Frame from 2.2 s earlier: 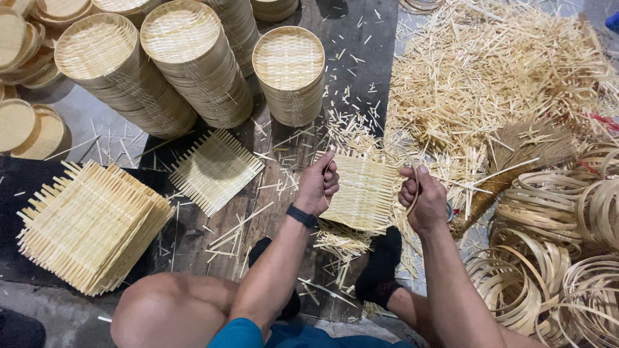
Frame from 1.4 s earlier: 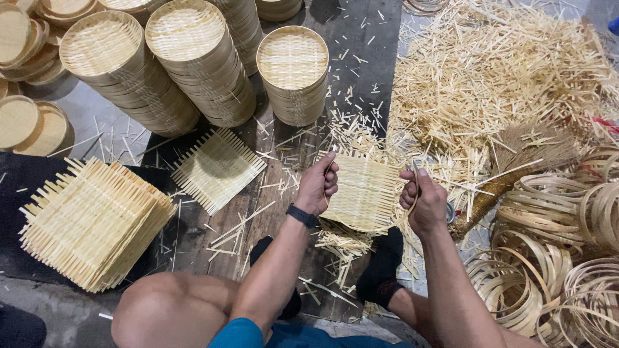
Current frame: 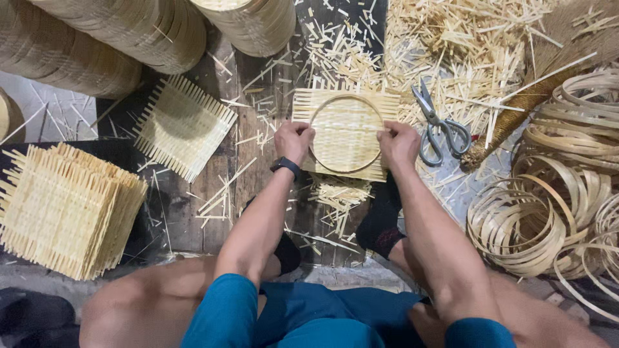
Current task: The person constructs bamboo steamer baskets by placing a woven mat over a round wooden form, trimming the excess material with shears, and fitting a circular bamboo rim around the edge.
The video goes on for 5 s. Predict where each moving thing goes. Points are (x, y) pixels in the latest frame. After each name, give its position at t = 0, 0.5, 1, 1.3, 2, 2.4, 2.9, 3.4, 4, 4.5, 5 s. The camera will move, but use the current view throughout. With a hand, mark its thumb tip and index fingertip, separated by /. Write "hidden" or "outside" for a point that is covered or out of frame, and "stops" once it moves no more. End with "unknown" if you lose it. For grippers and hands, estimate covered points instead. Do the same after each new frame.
woven bamboo mat: (345, 133) (345, 133) (345, 133) (345, 133) (364, 110) (368, 105) (362, 114) (366, 122) hidden hidden hidden
circular bamboo rim: (345, 133) (343, 134) (345, 135) (343, 138) (363, 122) (362, 123) (350, 137) (349, 132) hidden hidden hidden
large metal shears: (437, 124) (437, 124) (437, 124) (437, 124) (437, 124) (437, 124) (437, 124) (437, 124) (422, 139) (417, 159) (378, 142)
dark round wooden form: hidden hidden hidden hidden hidden hidden hidden (347, 135) (332, 151) (339, 143) (332, 144)
left hand: (310, 128)/(306, 127) (308, 131)/(303, 127) (309, 134)/(305, 133) (309, 139)/(304, 137) (348, 100)/(347, 94) (347, 99)/(345, 99) (349, 96)/(344, 101) (357, 124)/(342, 100) (341, 176)/(319, 141) (357, 159)/(353, 121) (349, 160)/(331, 121)
right hand: (381, 133)/(387, 124) (379, 134)/(384, 127) (379, 134)/(384, 128) (377, 137)/(381, 132) (326, 172)/(329, 141) (326, 171)/(324, 144) (361, 99)/(357, 99) (447, 120)/(454, 118) (421, 162)/(440, 143) (408, 171)/(422, 166) (390, 154)/(402, 144)

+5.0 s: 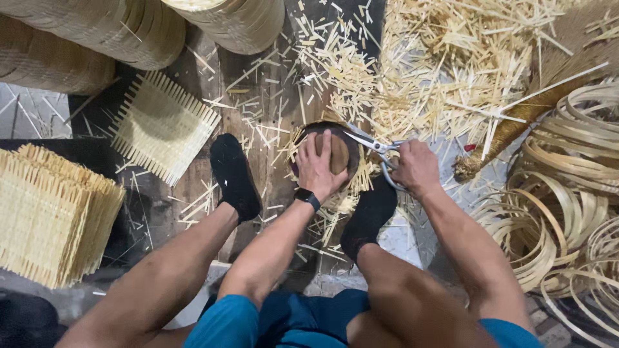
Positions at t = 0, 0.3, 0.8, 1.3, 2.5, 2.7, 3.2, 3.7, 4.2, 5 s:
large metal shears: (379, 148) (380, 145) (386, 150) (400, 155) (382, 148) (388, 149) (385, 146) (375, 141) (377, 139) (379, 145)
dark round wooden form: (327, 153) (331, 154) (335, 155) (336, 152) (335, 154) (335, 151) (337, 151) (338, 158) (335, 153) (332, 152)
left hand: (345, 169)/(326, 129) (349, 172)/(332, 130) (355, 172)/(335, 130) (357, 171)/(334, 129) (354, 176)/(347, 135) (357, 171)/(344, 133) (348, 184)/(358, 146) (332, 194)/(360, 164) (350, 176)/(337, 131) (344, 176)/(339, 132)
right hand: (391, 162)/(405, 151) (390, 160)/(407, 150) (391, 164)/(411, 149) (406, 166)/(420, 163) (397, 164)/(409, 155) (394, 161)/(415, 153) (395, 158)/(410, 147) (390, 158)/(403, 142) (388, 157)/(406, 145) (386, 153)/(399, 140)

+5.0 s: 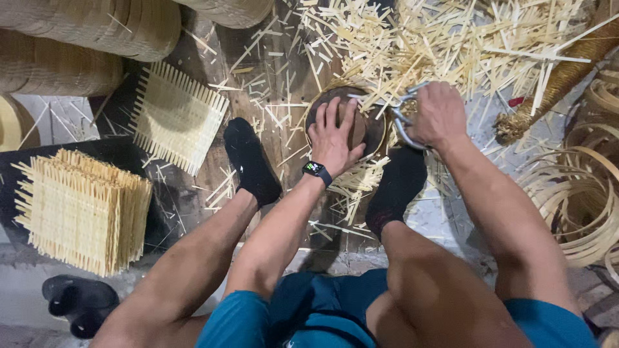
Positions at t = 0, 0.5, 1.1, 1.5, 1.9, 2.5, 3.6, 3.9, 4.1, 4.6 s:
large metal shears: (399, 111) (408, 118) (417, 117) (407, 119) (483, 74) (488, 78) stops
dark round wooden form: (346, 124) (346, 128) (347, 128) (346, 133) (358, 127) (360, 128) (362, 99) (360, 98) (359, 103) (382, 118)
left hand: (362, 149)/(352, 101) (364, 153)/(355, 101) (354, 161)/(368, 115) (344, 169)/(372, 129) (361, 114)/(338, 84) (371, 85)/(361, 82) (337, 121)/(341, 119) (335, 120)/(339, 115) (328, 114)/(328, 104) (327, 94)/(328, 77)
right hand: (410, 119)/(424, 102) (411, 127)/(434, 114) (423, 126)/(442, 112) (418, 119)/(430, 115) (461, 106)/(477, 97) (391, 113)/(397, 116) (392, 119)/(389, 120) (389, 119)/(387, 127) (388, 113)/(410, 90) (409, 114)/(396, 101)

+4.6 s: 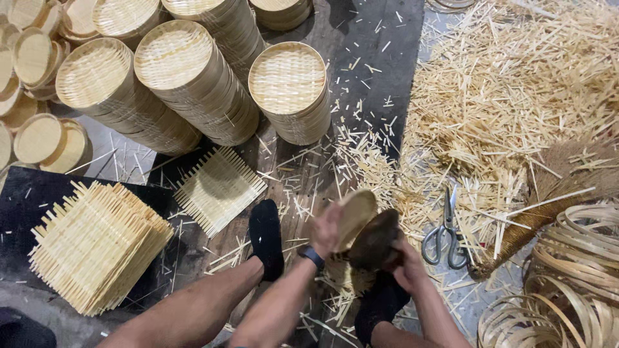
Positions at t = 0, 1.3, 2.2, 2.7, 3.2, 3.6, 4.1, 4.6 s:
woven bamboo mat: (352, 218) (366, 205) (285, 69) (290, 67) (289, 81) stops
dark round wooden form: (374, 240) (387, 243) (368, 226) (368, 226) (368, 226) (368, 226) (368, 226) hidden
woven bamboo mat: (221, 190) (221, 190) (221, 190) (221, 190) (221, 190) (217, 184) (240, 163) (368, 231)
left hand: (338, 212)/(339, 202) (357, 252)/(369, 233) (270, 120)/(286, 107) (289, 112)/(296, 101) (259, 180)/(258, 161) (232, 209)/(226, 206) (227, 182)/(224, 182) (357, 272)/(362, 260)
right hand: (395, 240)/(384, 231) (402, 255)/(399, 250) (399, 257)/(398, 253) (397, 255)/(397, 251) (396, 255)/(396, 250) (395, 256)/(396, 252) (394, 256)/(395, 253) (400, 240)/(400, 238)

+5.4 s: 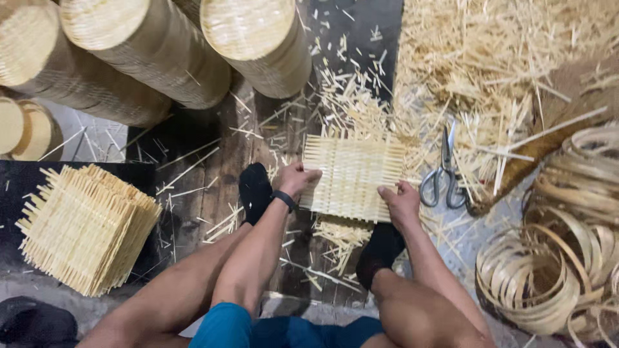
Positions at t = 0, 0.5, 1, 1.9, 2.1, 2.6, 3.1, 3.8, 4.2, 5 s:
woven bamboo mat: (352, 178) (353, 178) (355, 174) (367, 175) stops
circular bamboo rim: hidden hidden hidden outside outside outside (440, 200) (363, 195) (380, 194) (368, 232)
left hand: (318, 173)/(315, 171) (320, 173)/(313, 170) (342, 197)/(357, 181) (367, 195)/(364, 168) (364, 196)/(360, 174) (386, 207)/(381, 185) (359, 168)/(386, 165) (352, 163)/(364, 152) (369, 182)/(366, 175) (359, 141)/(375, 185)
right hand: (380, 189)/(384, 185) (381, 190)/(386, 185) (382, 189)/(388, 186) outside outside outside (513, 191)/(508, 181) (357, 219)/(374, 183) (383, 204)/(391, 190) (366, 183)/(369, 180)

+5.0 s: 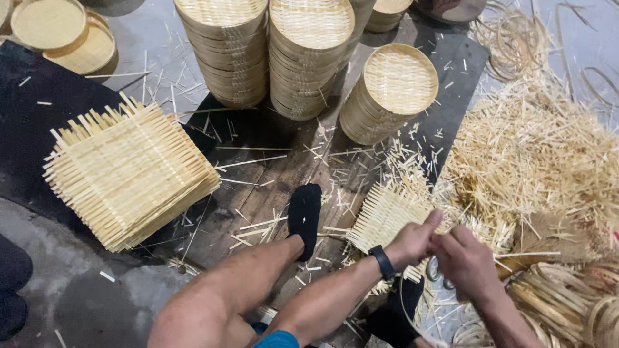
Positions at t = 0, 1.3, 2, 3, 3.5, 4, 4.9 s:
woven bamboo mat: (387, 222) (387, 222) (387, 222) (387, 222) (387, 222) (394, 233) (378, 237)
circular bamboo rim: (418, 285) (423, 265) (382, 226) (372, 234) (372, 236) (389, 234) (378, 235)
left hand: (436, 210)/(432, 249) (410, 201)/(402, 214) (358, 207)/(357, 201) (341, 215)/(340, 209) (348, 215)/(342, 213) (378, 214)/(379, 206) (394, 207)/(388, 207)
right hand: (432, 245)/(435, 243) (486, 236)/(485, 261) (410, 238)/(416, 233) (405, 246)/(407, 243) (401, 249)/(403, 245) (371, 254)/(388, 234) (401, 211)/(398, 209)

